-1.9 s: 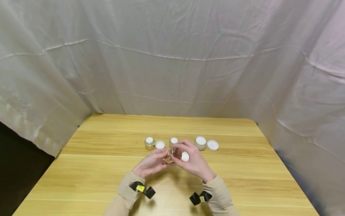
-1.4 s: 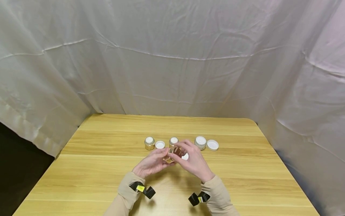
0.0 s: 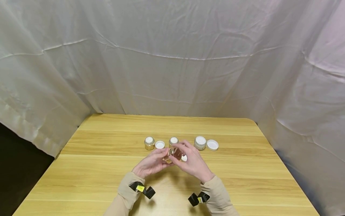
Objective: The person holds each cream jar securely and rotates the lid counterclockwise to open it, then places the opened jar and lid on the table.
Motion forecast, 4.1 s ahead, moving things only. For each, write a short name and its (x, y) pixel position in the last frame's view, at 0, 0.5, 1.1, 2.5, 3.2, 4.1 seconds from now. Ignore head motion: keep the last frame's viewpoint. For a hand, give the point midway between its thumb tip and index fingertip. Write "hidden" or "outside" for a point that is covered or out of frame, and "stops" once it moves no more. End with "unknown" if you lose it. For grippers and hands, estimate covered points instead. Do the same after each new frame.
small gold cream jar: (169, 157) (169, 157) (169, 157) (169, 156) (165, 151) (147, 142)
gold jar lid with white lining: (176, 153) (176, 154) (175, 154) (176, 153) (176, 148) (167, 153)
left hand: (173, 150) (173, 151) (172, 151) (170, 148) (166, 144) (150, 142)

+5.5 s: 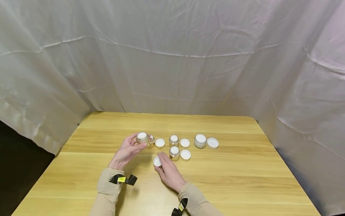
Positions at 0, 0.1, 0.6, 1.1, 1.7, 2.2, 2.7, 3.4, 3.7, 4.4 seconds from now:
small gold cream jar: (142, 140) (141, 141) (143, 148) (145, 150) (146, 152) stops
gold jar lid with white lining: (158, 161) (158, 161) (159, 158) (159, 157) (158, 155) stops
left hand: (147, 140) (145, 142) (146, 148) (148, 151) (149, 153) stops
right hand: (158, 160) (158, 159) (158, 156) (159, 155) (161, 154) (161, 154) (161, 155) (160, 166) (171, 165) (206, 149)

